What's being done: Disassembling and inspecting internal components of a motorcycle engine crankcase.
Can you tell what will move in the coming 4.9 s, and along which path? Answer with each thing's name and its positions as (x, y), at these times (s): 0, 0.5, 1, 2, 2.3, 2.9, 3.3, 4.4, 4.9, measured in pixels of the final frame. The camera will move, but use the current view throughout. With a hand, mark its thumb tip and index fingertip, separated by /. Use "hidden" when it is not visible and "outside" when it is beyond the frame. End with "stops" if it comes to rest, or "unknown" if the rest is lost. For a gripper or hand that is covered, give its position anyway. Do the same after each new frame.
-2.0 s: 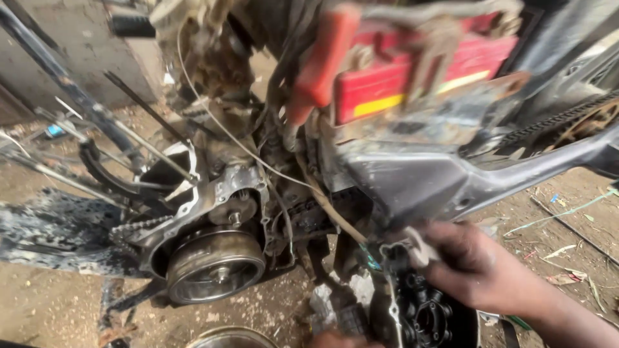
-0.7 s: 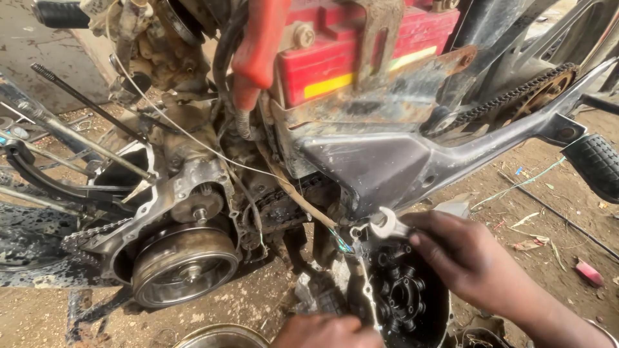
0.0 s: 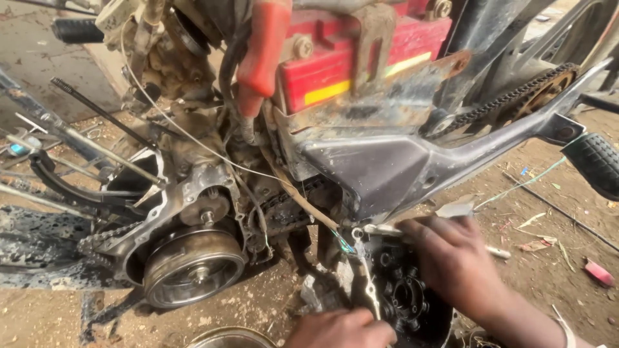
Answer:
silver open-end wrench: (435, 241) (436, 229) (461, 289) outside outside outside outside outside outside
engine stator cover with coils: (406, 290) (407, 290) (413, 302) (433, 314) (433, 308) (425, 301) (431, 306) (435, 304) (433, 312)
left hand: outside/(376, 346) outside/(381, 342) outside outside/(354, 320) outside/(356, 321) outside/(349, 290) outside/(357, 308) outside/(358, 309) outside/(359, 316)
right hand: (429, 236)/(414, 222) (434, 233)/(417, 215) (484, 254)/(471, 234) outside outside outside outside outside outside

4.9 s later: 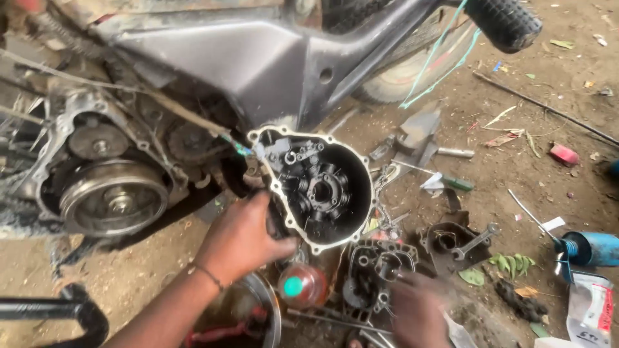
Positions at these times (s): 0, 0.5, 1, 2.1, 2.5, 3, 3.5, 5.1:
silver open-end wrench: (416, 284) (382, 272) (445, 263) (384, 223) (391, 228) (483, 243) (435, 255) hidden
long flat metal scraper tool: (458, 333) (458, 333) hidden hidden hidden hidden hidden (522, 301)
engine stator cover with coils: (317, 189) (309, 187) (308, 187) (311, 185) (309, 183) (314, 185) (311, 186) (305, 180)
left hand: (296, 241)/(272, 212) (287, 243)/(261, 197) (288, 243)/(262, 208) (304, 246)/(278, 197) (298, 248)/(274, 207) (301, 247)/(281, 197) (299, 247)/(279, 202) (304, 251)/(241, 156)
right hand: (399, 276)/(388, 275) (380, 275)/(377, 276) (406, 269)/(396, 261) (396, 243)/(393, 245) (395, 246)/(395, 245) (451, 256)/(441, 247) (424, 255)/(419, 244) (517, 320)/(511, 302)

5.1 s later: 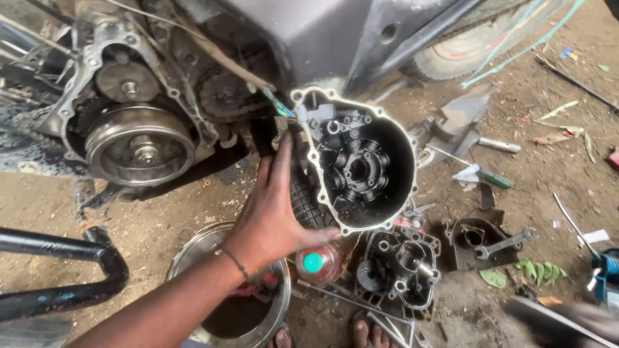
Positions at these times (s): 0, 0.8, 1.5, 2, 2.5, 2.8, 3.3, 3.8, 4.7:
long flat metal scraper tool: (556, 324) (404, 288) (437, 291) (436, 290) (401, 295) (466, 282) (455, 298) (482, 288) (505, 287)
engine stator cover with coils: (358, 162) (353, 165) (343, 168) (346, 166) (353, 166) stops
left hand: (340, 238)/(285, 126) (334, 245)/(301, 148) (331, 243)/(295, 151) (333, 246)/(296, 153) (325, 223)/(301, 154) (339, 249)/(303, 156) stops
right hand: (552, 345)/(546, 325) (362, 254)/(372, 244) (363, 251)/(362, 243) (372, 246)/(373, 244) (350, 255)/(350, 246) (393, 222)/(391, 233) (401, 237)/(393, 240) (397, 232)/(399, 239) (413, 242)/(421, 255)

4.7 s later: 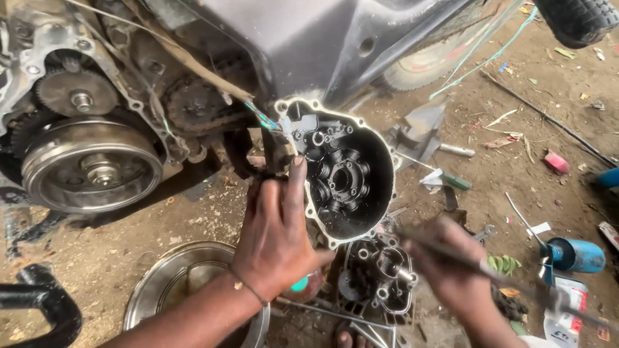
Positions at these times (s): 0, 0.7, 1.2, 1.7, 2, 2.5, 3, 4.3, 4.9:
long flat metal scraper tool: (493, 276) (452, 258) (453, 240) (440, 239) (450, 247) (438, 285) (485, 250) (446, 286) (423, 296)
left hand: (329, 257)/(292, 162) (332, 252)/(301, 161) (333, 257)/(300, 158) (332, 255)/(300, 158) (330, 254)/(296, 154) (331, 251)/(301, 159) (336, 253)/(303, 159) (337, 252)/(304, 161) (341, 253)/(299, 164)
right hand: (404, 242)/(412, 254) (390, 233)/(394, 241) (399, 208)/(406, 217) (395, 211)/(406, 219) (398, 215)/(398, 221) (389, 223)/(384, 221) (403, 205)/(419, 222) (390, 232)/(394, 236) (388, 235)/(391, 242)

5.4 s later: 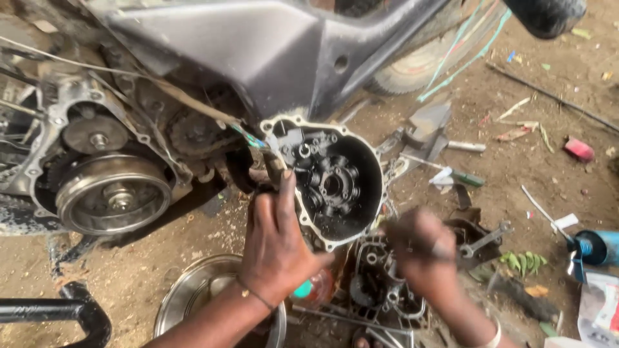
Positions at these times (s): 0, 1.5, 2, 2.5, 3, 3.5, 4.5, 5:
long flat metal scraper tool: (455, 261) (448, 209) (442, 191) (441, 201) (448, 180) (503, 241) (417, 244) (423, 246)
engine stator cover with coils: (329, 181) (318, 174) (319, 172) (321, 178) (323, 174) (328, 179) (322, 175) (323, 176)
right hand: (383, 223)/(395, 231) (375, 225)/(375, 225) (380, 229)/(377, 227) (369, 240)/(367, 236) (377, 231)/(378, 230) (400, 237)/(407, 238) (374, 186)/(378, 187) (379, 177)/(384, 175)

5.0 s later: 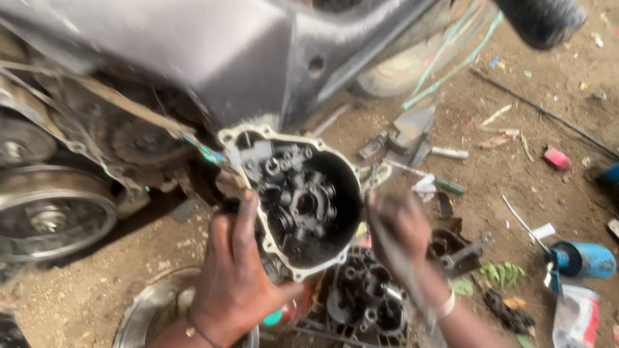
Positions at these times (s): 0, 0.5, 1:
long flat metal scraper tool: (411, 280) (396, 287) (400, 278)
right hand: (364, 197)/(369, 196) (360, 243)/(367, 234) (359, 211)/(365, 211)

